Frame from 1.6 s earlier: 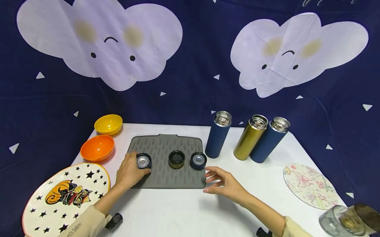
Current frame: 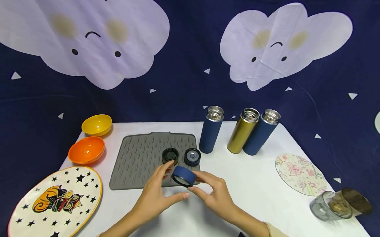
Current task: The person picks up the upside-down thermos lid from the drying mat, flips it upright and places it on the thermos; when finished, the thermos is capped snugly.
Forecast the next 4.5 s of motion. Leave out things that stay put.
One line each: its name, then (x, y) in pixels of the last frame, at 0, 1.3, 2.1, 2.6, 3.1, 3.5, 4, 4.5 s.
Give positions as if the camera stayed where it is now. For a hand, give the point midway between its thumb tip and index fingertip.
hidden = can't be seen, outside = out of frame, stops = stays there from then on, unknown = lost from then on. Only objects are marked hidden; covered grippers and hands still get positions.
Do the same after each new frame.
blue lid with steel top: (183, 176) (187, 166) (194, 142) (222, 141) (229, 143) stops
blue thermos: (211, 131) (211, 131) (222, 157) (221, 165) stops
left hand: (182, 177) (194, 167) (199, 143) (226, 142) (234, 145) (229, 137) stops
right hand: (189, 181) (215, 128) (220, 148) (219, 155) stops

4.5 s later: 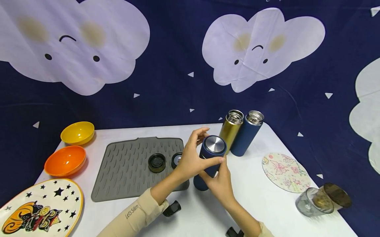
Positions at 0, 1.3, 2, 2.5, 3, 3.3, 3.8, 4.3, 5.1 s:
blue lid with steel top: (214, 147) (213, 148) (209, 150) (207, 152) (216, 133) (208, 112) (202, 111) stops
gold lid with steel top: (157, 163) (157, 163) (157, 163) (157, 163) (157, 163) (157, 163) (155, 163) (156, 163) (159, 176)
blue thermos: (207, 169) (206, 169) (204, 170) (202, 170) (208, 156) (201, 134) (198, 134) stops
left hand: (215, 141) (214, 140) (220, 153) (215, 163) (191, 149) (159, 155) (153, 156) (158, 161) (164, 175)
right hand: (206, 159) (206, 159) (204, 161) (199, 167) (207, 146) (202, 125) (199, 125) (200, 138) (170, 175)

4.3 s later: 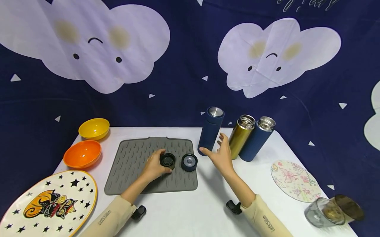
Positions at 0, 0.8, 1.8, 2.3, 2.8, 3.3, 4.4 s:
gold lid with steel top: (167, 161) (172, 174) (180, 176) (182, 185) (184, 171) (182, 170) (203, 155)
gold thermos: (240, 137) (240, 137) (240, 137) (240, 137) (240, 137) (238, 136) (221, 168)
left hand: (169, 160) (176, 174) (180, 177) (189, 187) (191, 173) (188, 172) (210, 157)
right hand: (211, 140) (181, 174) (189, 181) (189, 197) (227, 146) (240, 135) (222, 167)

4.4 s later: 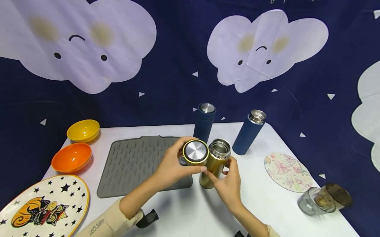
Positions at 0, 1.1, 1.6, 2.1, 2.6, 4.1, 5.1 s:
gold lid with steel top: (195, 153) (220, 146) (221, 146) (220, 146) (220, 147) (219, 147) (234, 119)
gold thermos: (214, 165) (212, 167) (213, 167) (212, 167) (213, 168) (212, 168) (225, 139)
left hand: (202, 154) (222, 145) (221, 140) (224, 145) (222, 142) (224, 146) (186, 151)
right hand: (215, 164) (214, 161) (214, 162) (214, 161) (214, 161) (214, 162) (226, 130)

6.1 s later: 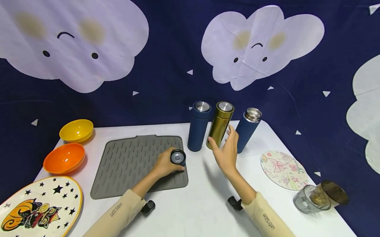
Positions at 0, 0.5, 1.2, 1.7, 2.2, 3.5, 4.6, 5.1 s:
blue lid with black display top: (178, 158) (176, 168) (176, 177) (176, 178) (173, 185) (171, 180) (205, 135) (216, 147)
blue thermos: (246, 130) (246, 130) (246, 130) (246, 130) (246, 130) (244, 130) (211, 166) (210, 169)
left hand: (181, 159) (179, 169) (180, 177) (177, 178) (181, 185) (180, 182) (212, 136) (224, 147)
right hand: (220, 131) (185, 170) (182, 180) (183, 182) (180, 194) (244, 127) (208, 161) (209, 163)

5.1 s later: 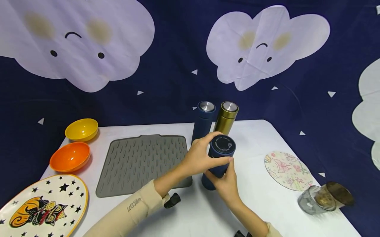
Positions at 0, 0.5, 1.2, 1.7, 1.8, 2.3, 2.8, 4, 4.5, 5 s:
blue lid with black display top: (222, 147) (224, 148) (224, 148) (224, 148) (224, 148) (224, 148) (225, 148) (224, 147) (215, 156) (220, 153)
left hand: (229, 147) (228, 147) (225, 143) (227, 142) (228, 143) (219, 137) (226, 145) (227, 143) (223, 163) (222, 159)

